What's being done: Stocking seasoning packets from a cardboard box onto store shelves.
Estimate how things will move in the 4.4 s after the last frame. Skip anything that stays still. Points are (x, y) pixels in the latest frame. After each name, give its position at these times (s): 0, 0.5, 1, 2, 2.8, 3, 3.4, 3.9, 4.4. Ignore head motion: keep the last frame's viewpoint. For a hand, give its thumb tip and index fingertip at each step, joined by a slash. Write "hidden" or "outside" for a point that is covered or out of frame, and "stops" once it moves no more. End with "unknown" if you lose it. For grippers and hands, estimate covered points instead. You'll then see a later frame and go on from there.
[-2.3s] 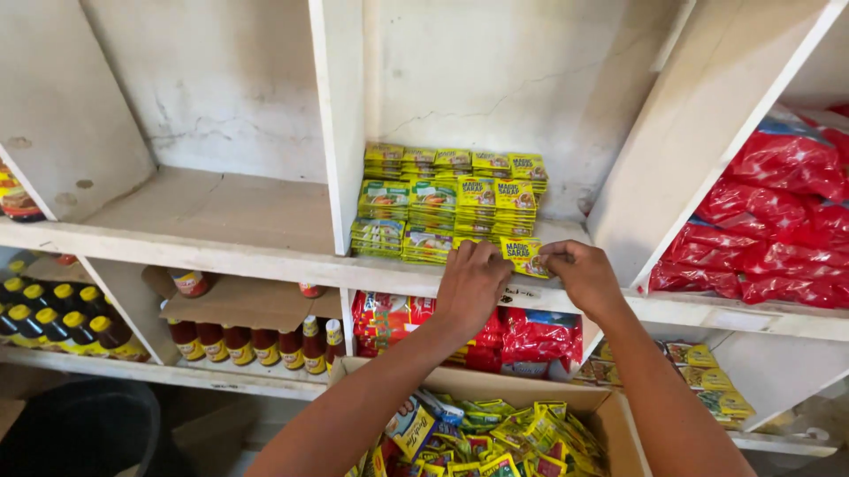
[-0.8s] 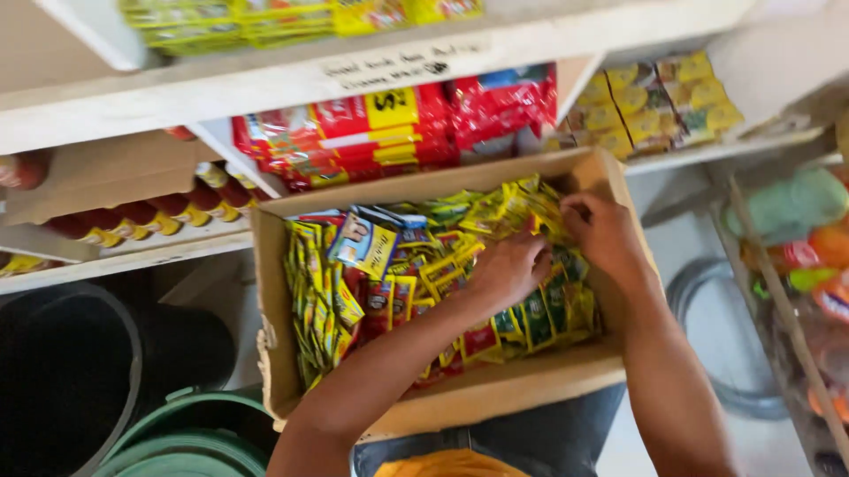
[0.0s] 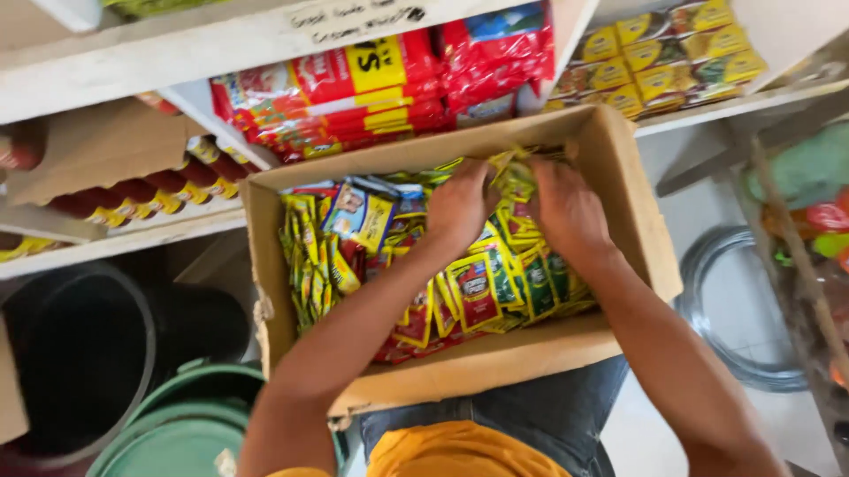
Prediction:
yellow Magic Sarap seasoning packet: hidden hidden hidden (455, 240) (468, 223) (464, 216) (475, 228) (463, 217) (440, 167)
left hand: (493, 193)/(487, 173) (455, 226)/(451, 223) (461, 256)/(465, 242) (440, 222)/(439, 221) (453, 231)/(444, 227) (454, 229)/(449, 225) (466, 234)/(462, 239) (454, 225)/(454, 228) (423, 190)/(411, 177)
right hand: (537, 198)/(534, 165) (482, 182)/(480, 178) (471, 195)/(466, 168) (477, 212)/(472, 184) (495, 205)/(477, 195) (480, 194)/(477, 201) (468, 225)/(476, 223) (473, 213)/(478, 214) (467, 178)/(462, 171)

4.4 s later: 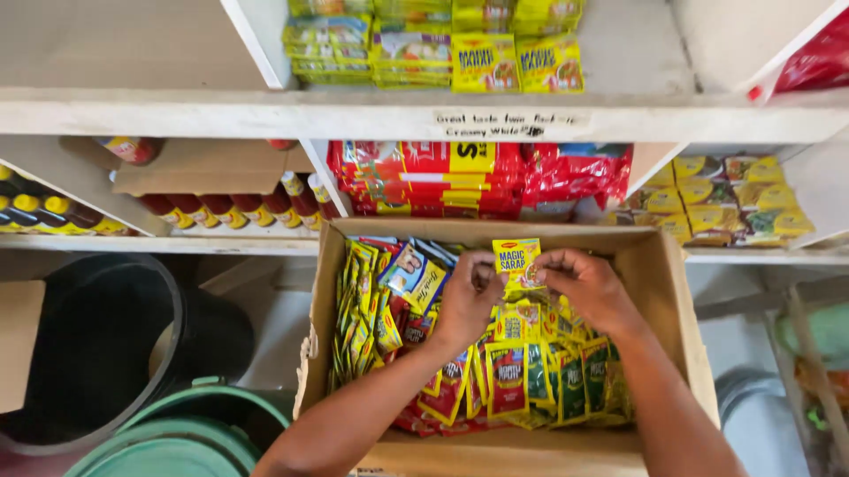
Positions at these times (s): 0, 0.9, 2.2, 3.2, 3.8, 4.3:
yellow Magic Sarap seasoning packet: (517, 264) (558, 61) (548, 38) (555, 60) stops
left hand: (504, 281)/(494, 267) (534, 117)/(540, 101) (506, 56)/(511, 26) (519, 295)/(519, 283) (528, 320)/(528, 314) (514, 289)/(512, 304)
right hand: (541, 280)/(536, 272) (596, 74)/(591, 66) (556, 71)/(559, 37) (546, 287)/(549, 281) (571, 296)/(568, 277) (554, 305)/(543, 290)

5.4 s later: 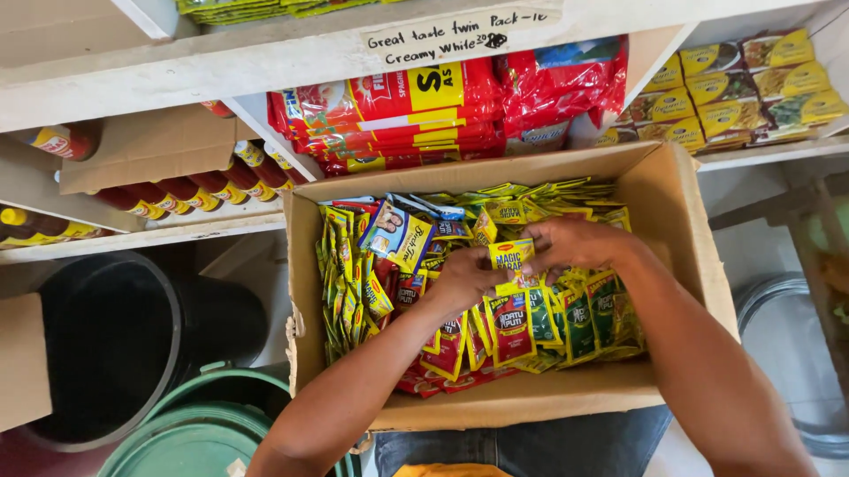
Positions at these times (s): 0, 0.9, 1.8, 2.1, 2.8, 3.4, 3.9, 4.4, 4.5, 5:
yellow Magic Sarap seasoning packet: (513, 265) (493, 232) outside outside outside outside outside stops
left hand: (511, 274)/(506, 270) (490, 245)/(489, 238) (410, 86)/(394, 31) outside outside outside outside (476, 204)/(474, 167) (485, 226)/(482, 197) (479, 247)/(477, 233)
right hand: (526, 266)/(519, 260) (513, 242)/(509, 239) (486, 24)/(481, 3) outside outside outside outside (500, 188)/(493, 177) (503, 211)/(497, 202) (511, 228)/(523, 224)

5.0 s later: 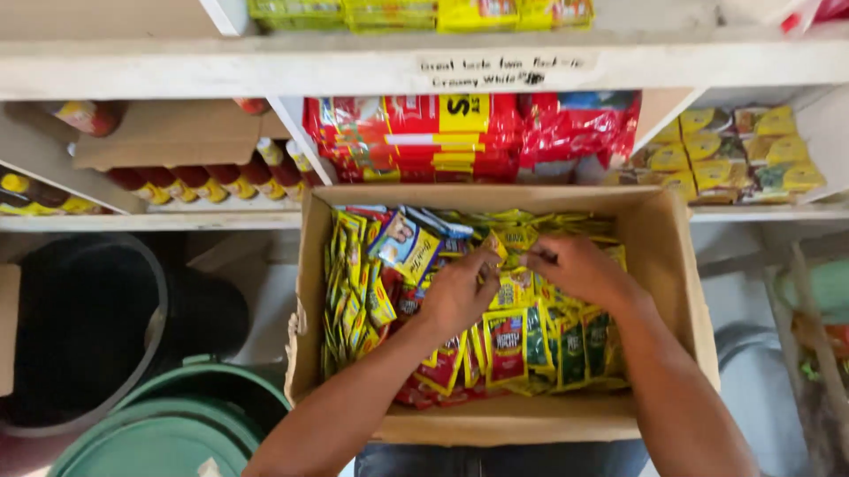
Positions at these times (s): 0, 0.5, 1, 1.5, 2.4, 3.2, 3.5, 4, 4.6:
yellow Magic Sarap seasoning packet: (495, 245) (495, 245) (512, 266) (520, 272) (521, 273) (508, 268) (511, 270) (503, 255) (524, 198)
yellow Magic Sarap seasoning packet: (515, 289) (515, 289) (535, 336) (538, 352) (538, 352) (538, 352) (538, 352) (538, 352) hidden
left hand: (495, 275)/(494, 261) (500, 309)/(500, 291) (506, 308)/(509, 285) (504, 297)/(513, 273) (502, 283)/(505, 275) (506, 282)/(505, 283) (508, 283)/(506, 285) (499, 267)/(500, 267) (504, 248)/(501, 228)
right hand: (525, 260)/(534, 257) (528, 299)/(523, 279) (543, 334)/(541, 318) (539, 258)/(535, 237) (531, 282)/(532, 253) (514, 262)/(506, 262) (513, 259)/(501, 257) (523, 254)/(518, 256) (562, 205)/(553, 196)

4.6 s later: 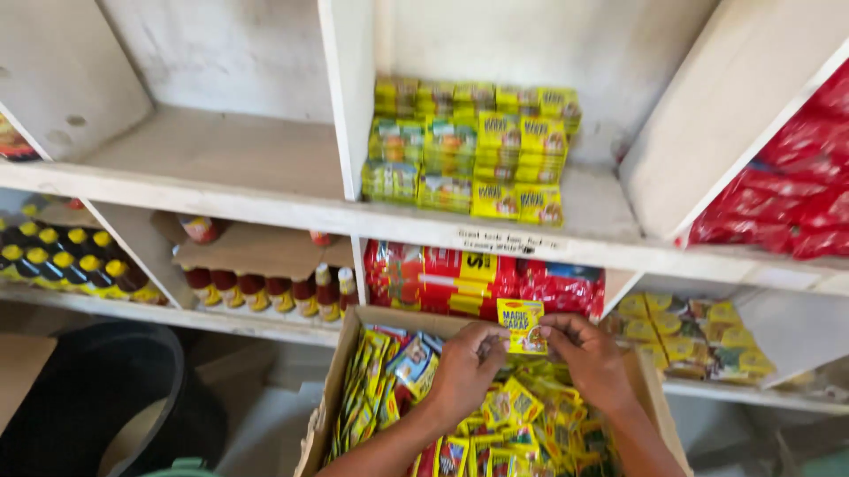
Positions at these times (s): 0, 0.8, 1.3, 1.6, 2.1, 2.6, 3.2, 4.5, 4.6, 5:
yellow Magic Sarap seasoning packet: (521, 326) (541, 202) (542, 202) (541, 200) (536, 195) (534, 196) (535, 197) hidden hidden hidden
left hand: (506, 347)/(505, 333) (527, 206)/(529, 199) (525, 219)/(523, 211) (521, 204)/(519, 193) (510, 193)/(514, 175) (509, 195)/(505, 186) (511, 196)/(506, 185) (492, 412)/(492, 409) (495, 413)/(495, 408) (508, 420)/(505, 416)
right hand: (548, 330)/(542, 324) (563, 190)/(559, 192) (558, 196)/(559, 192) (546, 200)/(550, 180) (543, 208)/(540, 193) (543, 208)/(539, 194) (545, 207)/(542, 193) (531, 406)/(536, 387) (528, 413)/(530, 389) (515, 406)/(518, 397)

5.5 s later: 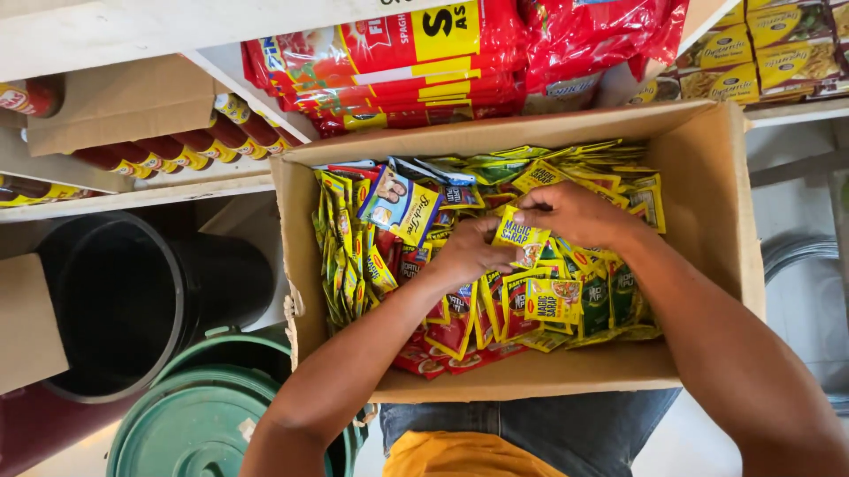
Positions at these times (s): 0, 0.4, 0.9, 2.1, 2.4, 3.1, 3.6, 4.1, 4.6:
yellow Magic Sarap seasoning packet: (521, 236) (512, 229) (504, 214) outside outside outside outside outside outside
left hand: (520, 252)/(524, 231) (519, 245)/(521, 231) (483, 206)/(487, 209) (414, 36)/(419, 17) outside outside outside outside (501, 129)/(500, 103)
right hand: (518, 220)/(521, 221) (515, 205)/(520, 211) (525, 215)/(525, 203) outside outside outside outside outside (508, 150)/(505, 139)

